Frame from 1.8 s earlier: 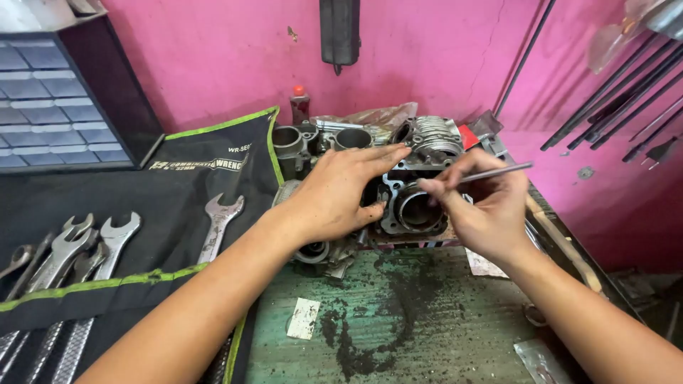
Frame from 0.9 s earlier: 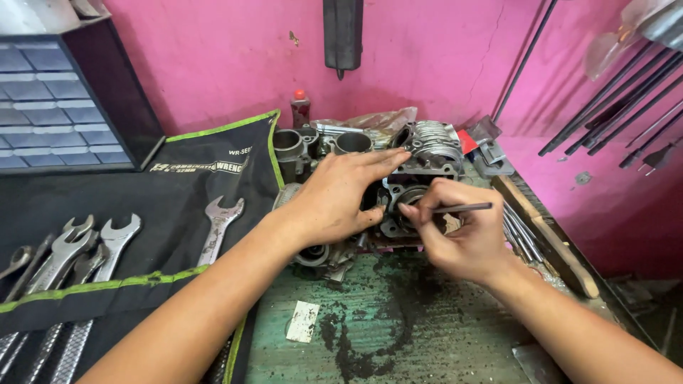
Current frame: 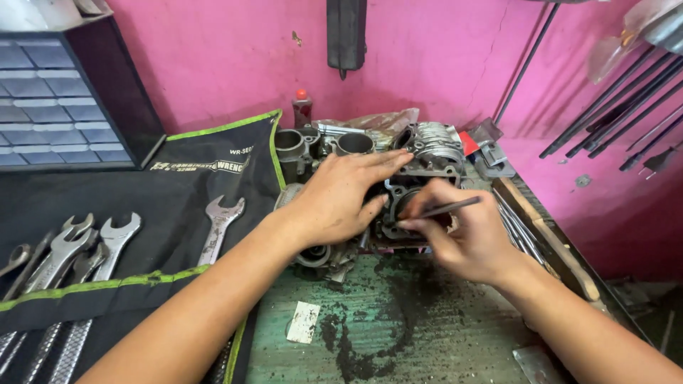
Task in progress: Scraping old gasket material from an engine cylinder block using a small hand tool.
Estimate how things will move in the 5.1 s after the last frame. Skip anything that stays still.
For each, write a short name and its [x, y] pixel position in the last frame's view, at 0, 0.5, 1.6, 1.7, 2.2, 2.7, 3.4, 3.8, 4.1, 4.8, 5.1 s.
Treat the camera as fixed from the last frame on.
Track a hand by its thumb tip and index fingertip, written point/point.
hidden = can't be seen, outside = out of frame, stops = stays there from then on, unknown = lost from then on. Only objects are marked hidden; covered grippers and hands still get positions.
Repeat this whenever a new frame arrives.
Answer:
thin metal scraper tool: [437, 211] [431, 216] [437, 224] [446, 219] [437, 232] [439, 216] [447, 213] [444, 226] [443, 218] [454, 221] [443, 227]
right hand: [404, 216]/[415, 216] [406, 214]/[412, 228] [411, 216]/[411, 235] [419, 209]/[419, 227] [403, 219]/[412, 242] [406, 216]/[420, 226] [408, 208]/[425, 221] [398, 226]/[427, 237] [406, 220]/[429, 230] [416, 218]/[436, 233] [410, 224]/[430, 237]

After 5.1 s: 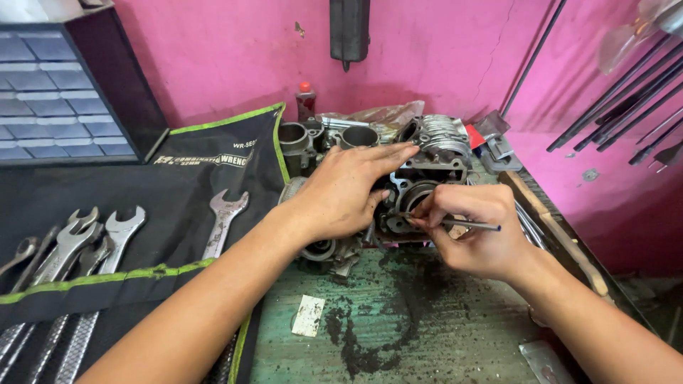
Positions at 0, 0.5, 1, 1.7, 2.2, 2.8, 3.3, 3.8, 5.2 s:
thin metal scraper tool: [448, 221] [450, 223] [461, 222] [457, 226] [457, 226] [447, 238] [454, 240] [446, 241] [475, 182]
right hand: [415, 217]/[435, 231] [414, 215]/[438, 234] [419, 211]/[444, 234] [412, 215]/[443, 240] [414, 218]/[446, 240] [426, 219]/[439, 245] [430, 225]/[436, 244] [432, 222]/[436, 250] [429, 178]/[454, 181]

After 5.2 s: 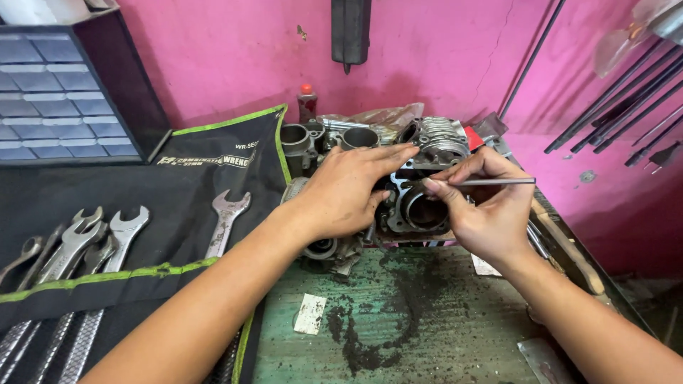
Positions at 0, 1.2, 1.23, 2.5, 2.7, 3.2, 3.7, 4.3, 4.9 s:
thin metal scraper tool: [474, 182] [450, 215] [452, 211] [441, 224] [448, 218] [457, 189] [452, 220] [452, 212] [458, 203]
right hand: [429, 179]/[453, 181] [434, 200]/[428, 215] [432, 198]/[431, 214] [426, 230]/[424, 236] [428, 203]/[424, 220] [424, 185]/[447, 187] [464, 208]/[435, 214] [430, 199]/[427, 211] [428, 195]/[436, 201]

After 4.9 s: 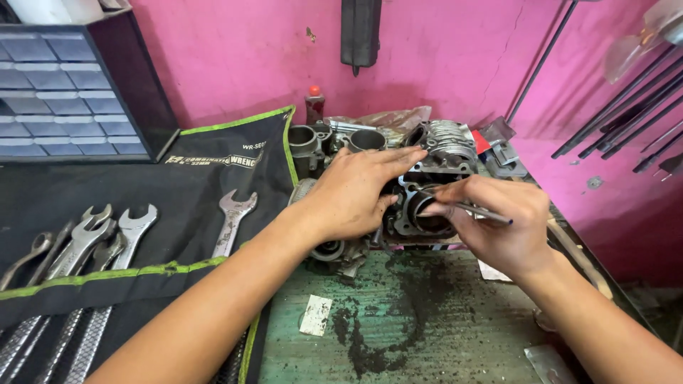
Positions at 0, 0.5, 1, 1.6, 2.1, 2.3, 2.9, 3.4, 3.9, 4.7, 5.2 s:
thin metal scraper tool: [465, 207] [466, 219] [469, 201] [454, 228] [451, 229] [454, 220] [453, 215] [440, 221] [434, 182] [419, 178] [403, 183]
left hand: [392, 199]/[425, 153] [393, 199]/[425, 153] [374, 192]/[424, 153] [359, 190]/[426, 153] [359, 189]/[426, 154] [357, 188]/[427, 155] [363, 186]/[427, 154] [360, 191]/[426, 153] [361, 192]/[424, 154] [365, 192]/[420, 177] [375, 191]/[418, 173]
right hand: [435, 198]/[444, 205] [435, 203]/[437, 220] [433, 203]/[446, 206] [429, 214]/[443, 236] [428, 215]/[440, 236] [418, 213]/[435, 225] [420, 216]/[440, 222] [426, 221]/[426, 227] [411, 192]/[415, 197] [403, 189]/[409, 190] [404, 190]/[403, 191]

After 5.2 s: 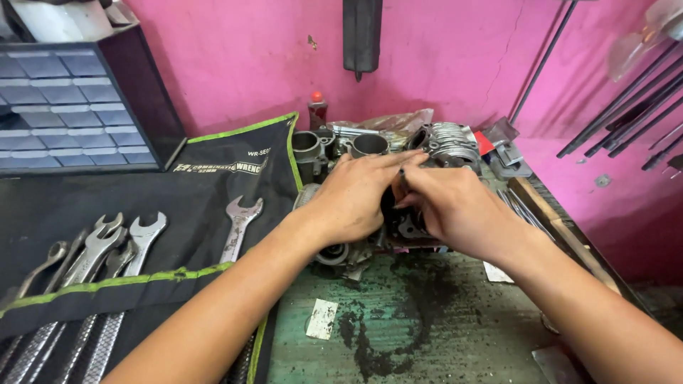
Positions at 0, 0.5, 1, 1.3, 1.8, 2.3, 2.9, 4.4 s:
thin metal scraper tool: [404, 186] [416, 188] [414, 203] [423, 188] [434, 191] [431, 190] [469, 159] [499, 145]
left hand: [377, 194]/[420, 176] [366, 194]/[427, 162] [367, 193]/[427, 159] [365, 193]/[426, 158] [363, 192]/[427, 158] [360, 192]/[426, 158] [367, 205]/[426, 154] [367, 205]/[425, 154]
right hand: [406, 193]/[404, 194] [408, 188]/[411, 196] [417, 188]/[405, 197] [409, 188]/[412, 198] [422, 185]/[422, 200] [419, 196]/[419, 203] [482, 177]/[457, 173] [470, 163]/[485, 162]

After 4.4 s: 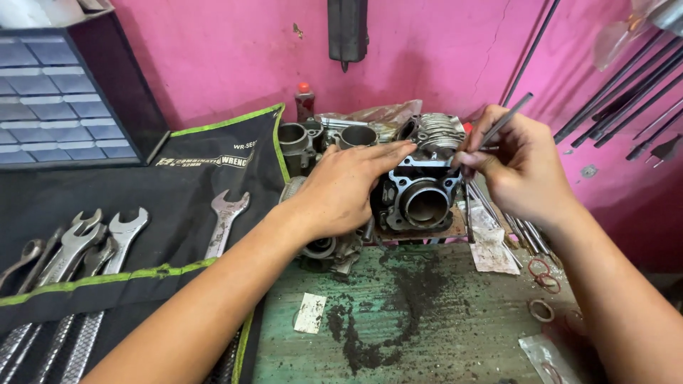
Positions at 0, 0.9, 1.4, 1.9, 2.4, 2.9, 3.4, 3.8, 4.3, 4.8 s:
thin metal scraper tool: [488, 135] [475, 158] [479, 157] [484, 154] [507, 169] [516, 212] [526, 191] [525, 197] [519, 203] [488, 213]
left hand: [355, 198]/[414, 145] [355, 199]/[413, 145] [358, 184]/[416, 148] [376, 192]/[415, 145] [382, 201]/[414, 145] stops
right hand: [459, 153]/[473, 152] [494, 177]/[461, 182] [443, 166]/[456, 182] [452, 168]/[461, 179] [494, 174]/[481, 185] [466, 212]/[500, 222] [475, 203]/[504, 206] [478, 203]/[508, 212] [471, 220]/[501, 224] [441, 225]/[477, 228]

